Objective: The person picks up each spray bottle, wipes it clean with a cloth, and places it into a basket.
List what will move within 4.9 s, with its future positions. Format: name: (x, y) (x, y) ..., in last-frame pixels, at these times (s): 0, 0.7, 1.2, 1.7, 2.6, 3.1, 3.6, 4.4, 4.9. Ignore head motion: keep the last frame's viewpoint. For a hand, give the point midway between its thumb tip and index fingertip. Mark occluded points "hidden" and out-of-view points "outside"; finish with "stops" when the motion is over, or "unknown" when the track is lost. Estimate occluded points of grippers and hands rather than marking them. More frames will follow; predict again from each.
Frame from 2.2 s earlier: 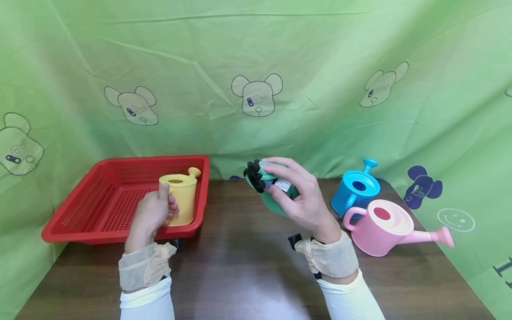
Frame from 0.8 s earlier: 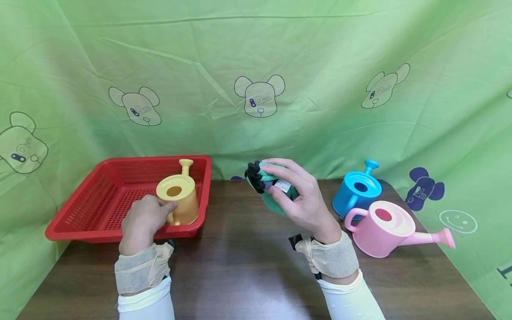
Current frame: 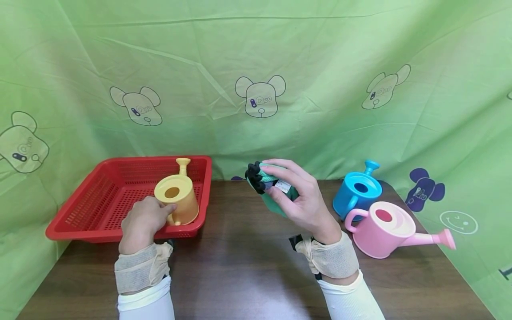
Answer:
pink watering can: (384, 231) (384, 231) (384, 231) (384, 231) (384, 231) (384, 231) (385, 214) (409, 221) (409, 225)
green cloth with black trim: (270, 187) (271, 186) (280, 181) (295, 177) (308, 175) (310, 172) (307, 171) (341, 168) (342, 168)
left hand: (172, 216) (176, 182) (239, 190) (262, 200) (338, 232) (342, 231) (347, 230) (370, 236) (372, 249)
right hand: (270, 180) (271, 179) (281, 173) (297, 166) (314, 164) (317, 163) (314, 162) (352, 156) (353, 156)

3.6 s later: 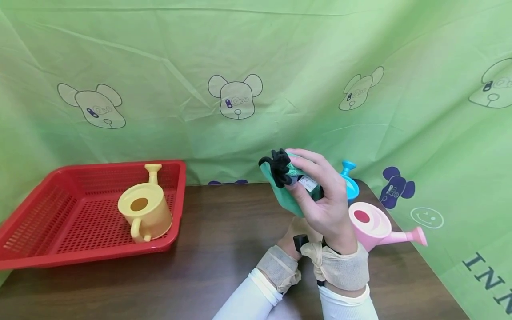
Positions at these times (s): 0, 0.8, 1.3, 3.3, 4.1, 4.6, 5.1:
pink watering can: (370, 227) (391, 231) (391, 234) (313, 195) (236, 175) (231, 176) (227, 177)
green cloth with black trim: (287, 180) (322, 176) (324, 177) (383, 189) (347, 177) (316, 175) (304, 173)
left hand: (328, 234) (350, 238) (352, 250) (300, 180) (210, 165) (199, 167) (194, 168)
right hand: (294, 170) (334, 163) (335, 163) (415, 197) (370, 173) (332, 163) (320, 158)

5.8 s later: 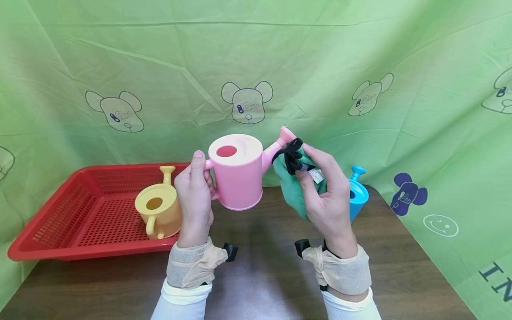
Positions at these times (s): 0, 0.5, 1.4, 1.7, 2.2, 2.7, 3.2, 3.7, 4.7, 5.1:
pink watering can: (238, 172) (239, 171) (242, 171) (241, 171) (239, 170) (237, 168) (234, 166) (230, 163) stops
green cloth with black trim: (297, 175) (291, 173) (285, 173) (285, 173) (283, 174) (280, 175) (278, 176) (275, 177) stops
left hand: (208, 167) (210, 167) (214, 173) (214, 173) (212, 173) (209, 172) (206, 172) (201, 173) (197, 175) (195, 174)
right hand: (306, 158) (296, 160) (282, 163) (280, 164) (279, 166) (276, 167) (274, 168) (270, 170) (268, 173) (268, 174)

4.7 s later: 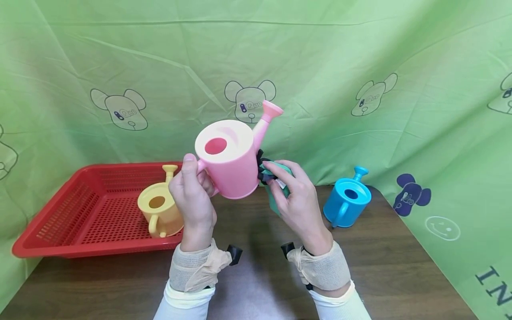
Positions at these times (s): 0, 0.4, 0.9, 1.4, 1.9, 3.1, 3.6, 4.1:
left hand: (199, 172) (198, 171) (196, 171) (196, 169) (196, 169) (209, 169) (213, 170) (216, 169)

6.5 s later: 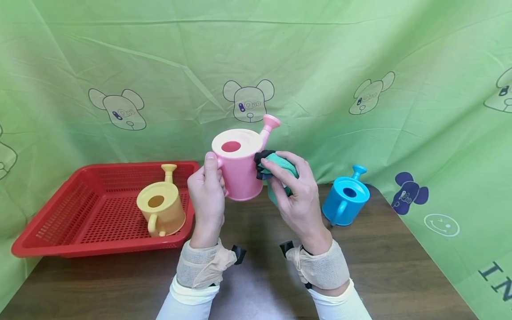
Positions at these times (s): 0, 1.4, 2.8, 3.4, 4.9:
pink watering can: (239, 165) (227, 160) (222, 157) stops
green cloth with black trim: (277, 171) (267, 176) (260, 181) (259, 182) (271, 173)
left hand: (220, 169) (208, 167) (204, 166) stops
right hand: (270, 171) (262, 179) (257, 187) (256, 188) (267, 175)

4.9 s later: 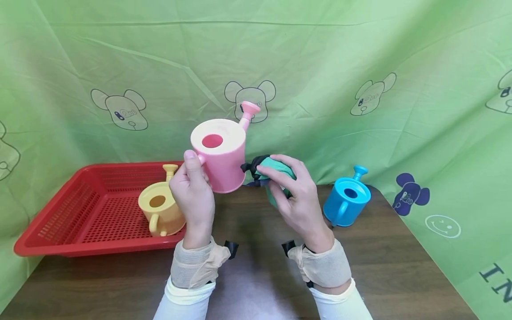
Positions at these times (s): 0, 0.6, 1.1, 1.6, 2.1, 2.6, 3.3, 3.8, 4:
pink watering can: (221, 156) (235, 161) (235, 161) (233, 159) (231, 158) (229, 157) (225, 156) stops
green cloth with black trim: (272, 174) (274, 171) (266, 172) (264, 173) (261, 175) (258, 177) (254, 179) stops
left hand: (203, 165) (220, 170) (224, 168) (224, 168) (220, 169) (218, 168) (215, 168) stops
right hand: (268, 176) (269, 175) (260, 176) (258, 176) (255, 178) (253, 181) (249, 184) stops

